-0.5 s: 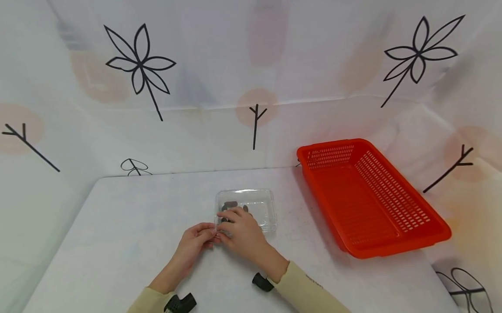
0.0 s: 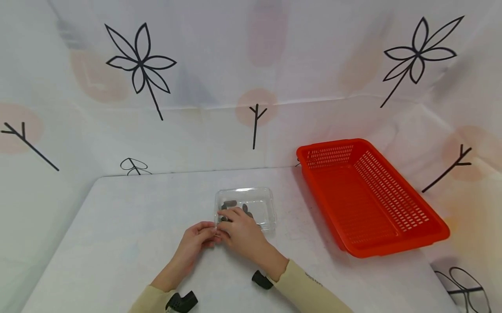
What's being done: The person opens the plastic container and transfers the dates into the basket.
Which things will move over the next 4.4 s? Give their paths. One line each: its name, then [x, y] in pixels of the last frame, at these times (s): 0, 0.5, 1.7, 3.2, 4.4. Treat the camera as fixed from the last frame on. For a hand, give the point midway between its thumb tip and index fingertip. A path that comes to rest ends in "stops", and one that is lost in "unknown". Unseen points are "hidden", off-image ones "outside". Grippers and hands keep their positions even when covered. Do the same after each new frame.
right hand: [224, 232] [225, 233] [225, 219] [233, 201] [275, 209]

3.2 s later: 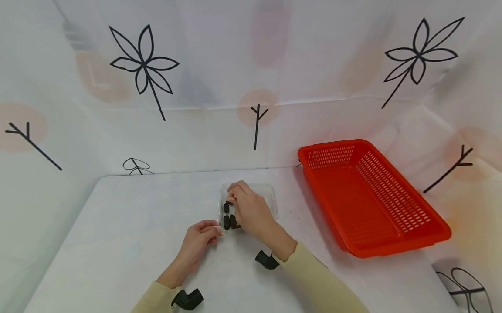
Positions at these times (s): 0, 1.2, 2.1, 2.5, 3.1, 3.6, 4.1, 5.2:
left hand: [226, 228] [224, 224] [229, 222] [231, 225] [251, 222] [272, 218] stops
right hand: [234, 201] [276, 209] [281, 222] [278, 223] [278, 225] [279, 225] [277, 226] [276, 229]

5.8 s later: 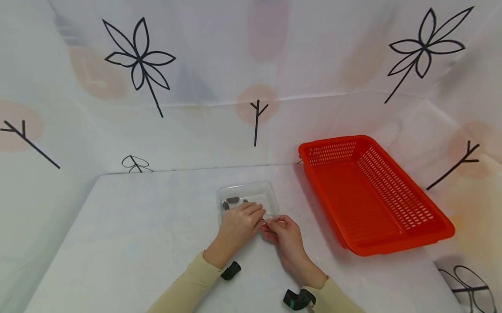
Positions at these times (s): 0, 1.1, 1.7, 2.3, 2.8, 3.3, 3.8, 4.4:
left hand: [270, 214] [266, 188] [250, 184] [230, 190] [216, 202] [218, 218] [223, 218] [225, 219]
right hand: [276, 222] [272, 227] [274, 227] [274, 229] [278, 231] [293, 223] [287, 222] [288, 215]

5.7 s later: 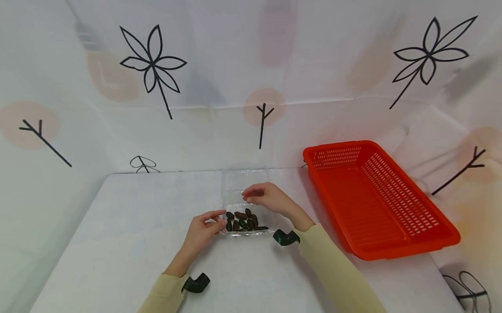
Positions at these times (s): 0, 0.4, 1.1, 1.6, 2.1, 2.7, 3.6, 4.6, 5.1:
dark brown date: [230, 216] [230, 216] [229, 216] [228, 216] [228, 216] [228, 216] [228, 215] [231, 208] [235, 204]
right hand: [251, 199] [243, 204] [236, 216] [235, 217] [236, 216] [235, 218] [235, 217] [238, 211] [241, 207]

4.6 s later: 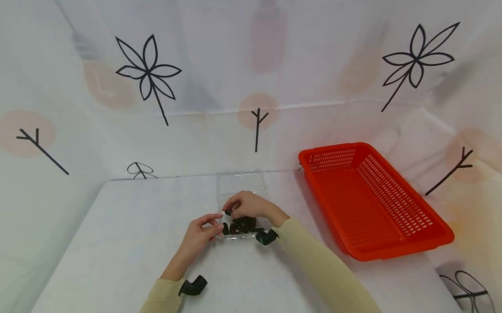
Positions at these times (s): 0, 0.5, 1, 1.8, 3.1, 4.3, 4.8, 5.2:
dark brown date: [228, 212] [232, 208] [234, 206] [243, 197] [313, 171] [349, 184] [336, 205] [336, 205]
right hand: [235, 214] [238, 210] [239, 207] [248, 198] [319, 171] [356, 185] [357, 184] [350, 180]

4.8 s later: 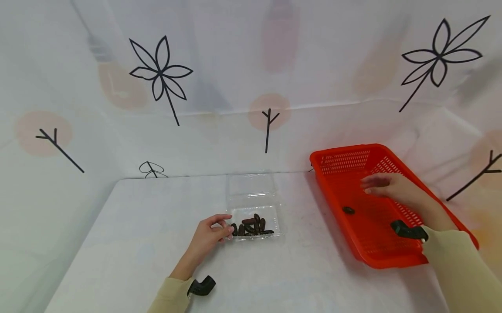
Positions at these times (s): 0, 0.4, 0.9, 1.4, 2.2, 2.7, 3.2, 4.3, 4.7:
right hand: [372, 188] [364, 183] [338, 190] [293, 214] [255, 211] [251, 210] [253, 217] [255, 225] [255, 221]

